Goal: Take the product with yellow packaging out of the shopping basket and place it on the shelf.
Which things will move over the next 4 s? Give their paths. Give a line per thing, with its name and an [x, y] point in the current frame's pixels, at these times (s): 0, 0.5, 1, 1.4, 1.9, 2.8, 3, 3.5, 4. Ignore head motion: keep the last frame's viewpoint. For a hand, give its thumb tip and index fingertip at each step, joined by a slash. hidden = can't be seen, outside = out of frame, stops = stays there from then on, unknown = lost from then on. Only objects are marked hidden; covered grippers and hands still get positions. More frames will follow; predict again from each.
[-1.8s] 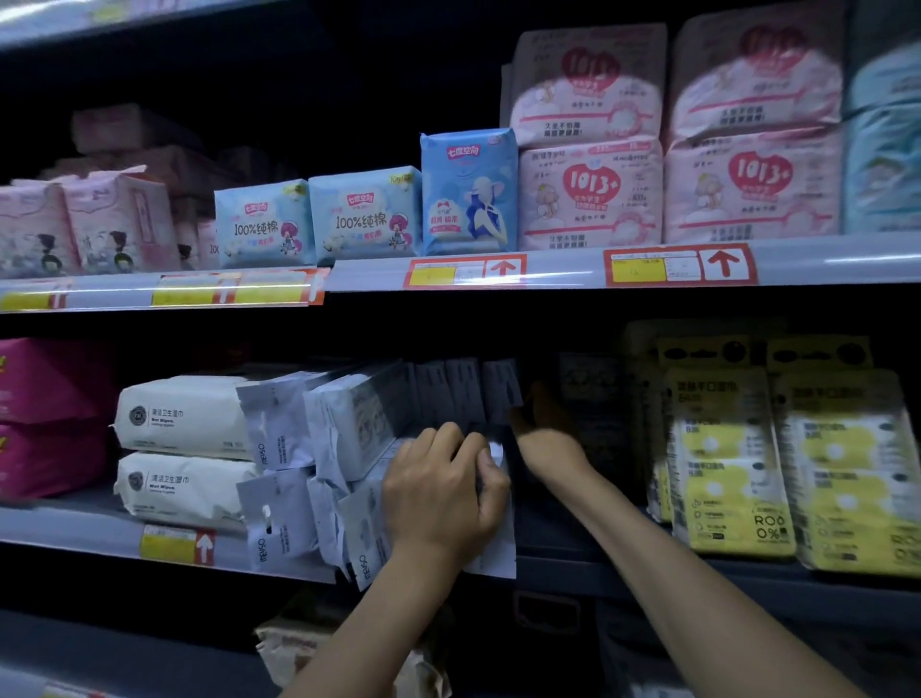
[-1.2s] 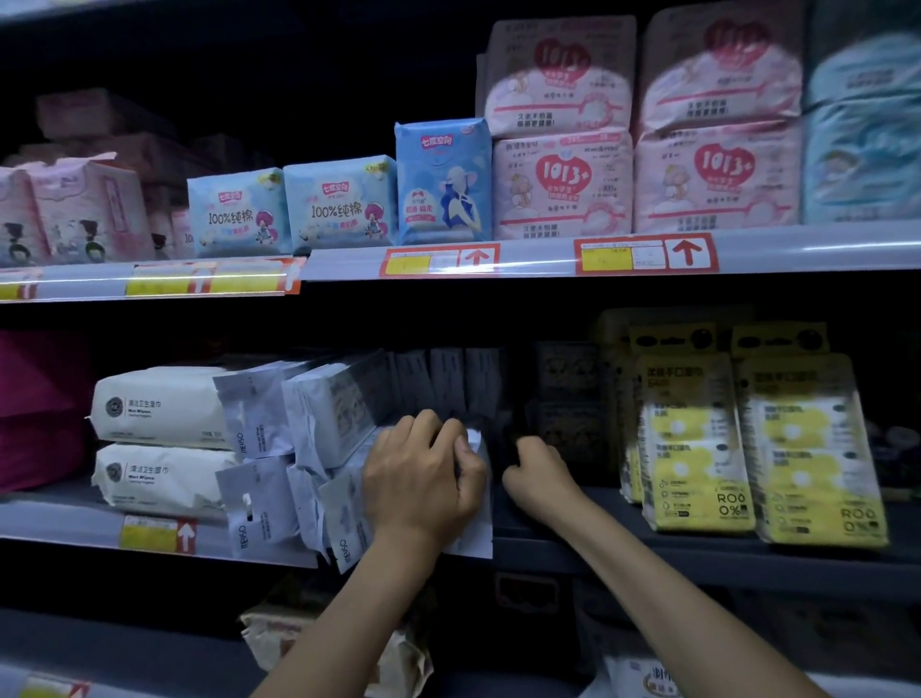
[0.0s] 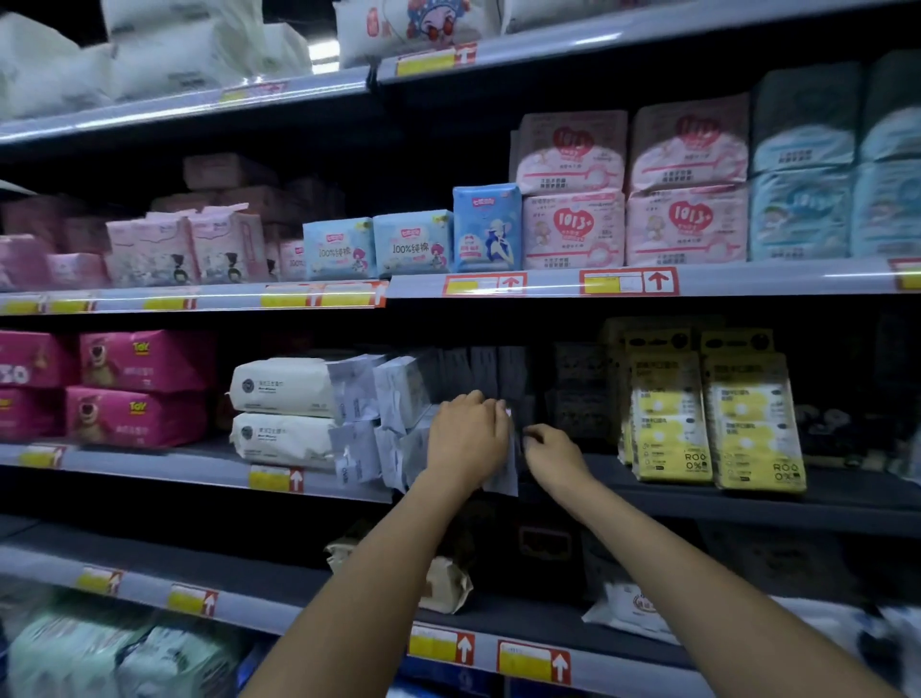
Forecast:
left hand: [498, 402]/[489, 429] [408, 430]/[366, 381] [431, 434]/[397, 391] [437, 442]/[396, 386] [420, 411]/[409, 379] [356, 402]/[345, 413] [364, 420]/[353, 406] [403, 430]/[366, 395] [573, 453]/[537, 381]
right hand: [528, 435]/[522, 431] [443, 444]/[485, 397] [450, 443]/[474, 415] [469, 448]/[485, 396] [445, 449]/[454, 422] [407, 399]/[412, 412] [409, 417]/[410, 412] [467, 422]/[465, 391] [605, 438]/[641, 376]

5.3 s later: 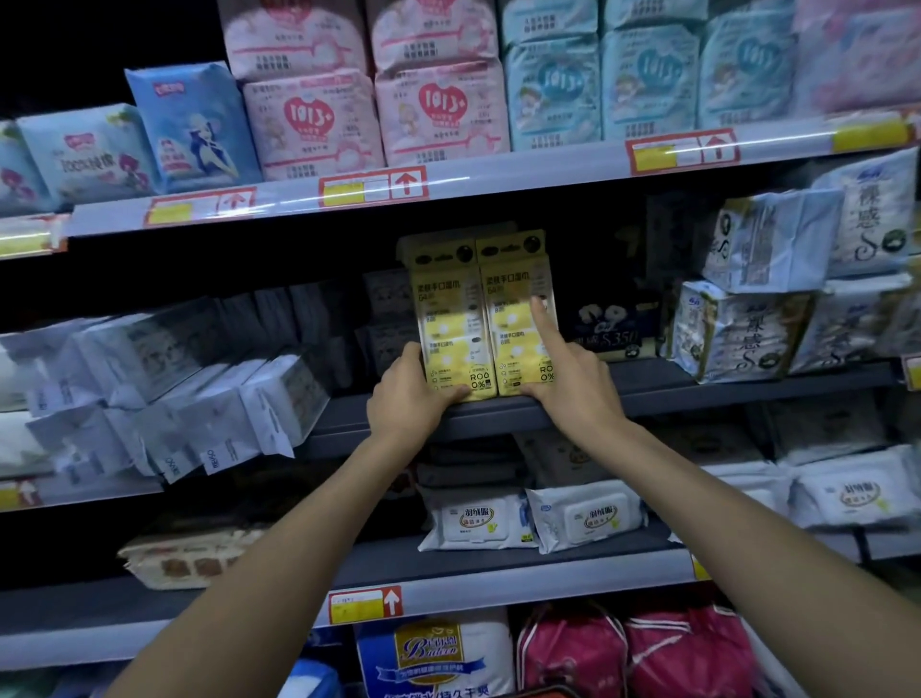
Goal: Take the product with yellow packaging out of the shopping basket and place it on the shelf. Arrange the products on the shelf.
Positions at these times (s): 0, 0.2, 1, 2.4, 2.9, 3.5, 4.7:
yellow wet wipes pack: [521, 312] [519, 313] [517, 308] [518, 309] [516, 308] [505, 328] [505, 328]
left hand: [471, 384]/[429, 361] [471, 382]/[429, 364] [469, 382]/[460, 303] [446, 381]/[451, 301] [453, 419]/[426, 325] [376, 579]/[336, 462] outside
right hand: [523, 387]/[543, 295] [523, 384]/[540, 298] [533, 382]/[504, 304] [541, 363]/[512, 292] [491, 386]/[496, 308] [472, 561]/[505, 427] outside

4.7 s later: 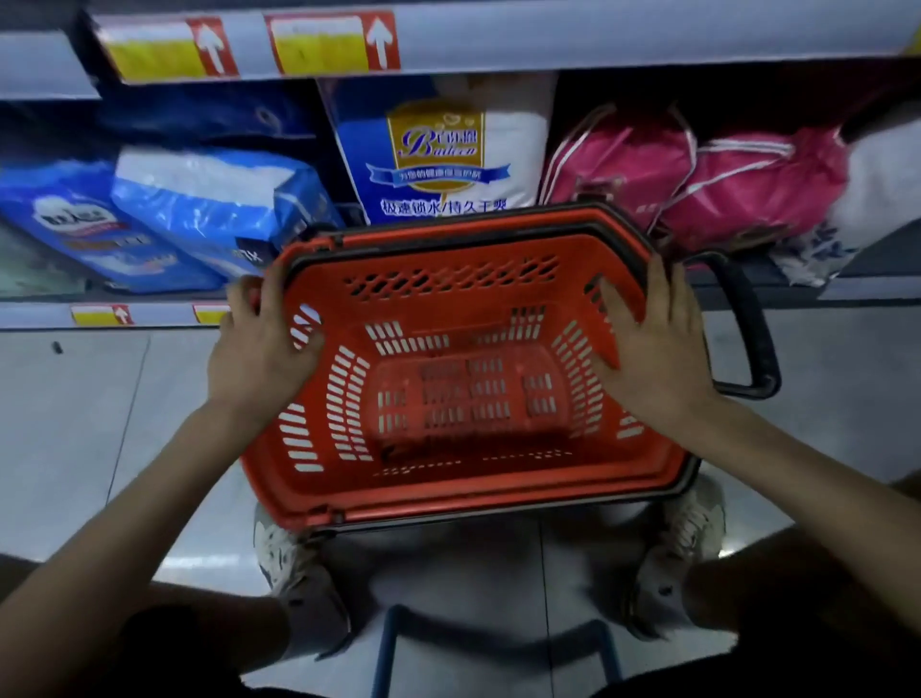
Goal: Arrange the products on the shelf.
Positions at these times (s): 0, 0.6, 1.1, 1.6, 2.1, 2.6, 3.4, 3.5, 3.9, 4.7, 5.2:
red shopping basket: [468, 371] [469, 382] [446, 380] outside hidden hidden hidden hidden hidden hidden hidden
right hand: [595, 358]/[614, 280] [651, 348]/[625, 309] [664, 350]/[620, 321] [566, 215]/[477, 188] unknown

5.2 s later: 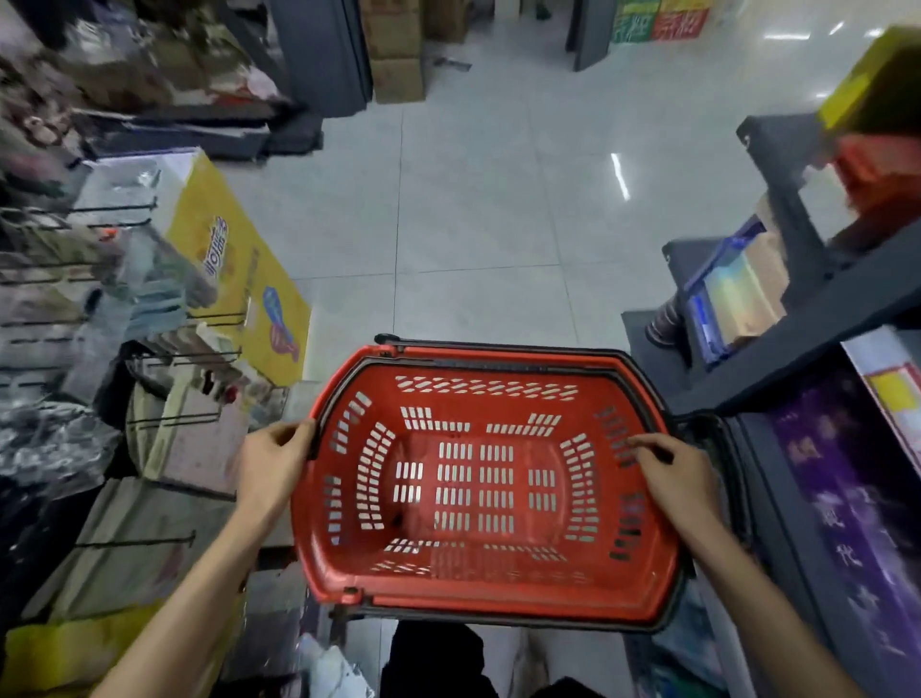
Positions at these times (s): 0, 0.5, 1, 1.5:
red shopping basket: [482, 484] [445, 311] [451, 305] [453, 319]
left hand: [314, 420]/[325, 433] [328, 280]/[335, 292] [381, 296]/[375, 305] [400, 309]/[385, 312]
right hand: [637, 448]/[624, 444] [560, 297]/[548, 292] [521, 300]/[527, 292] [512, 320]/[515, 314]

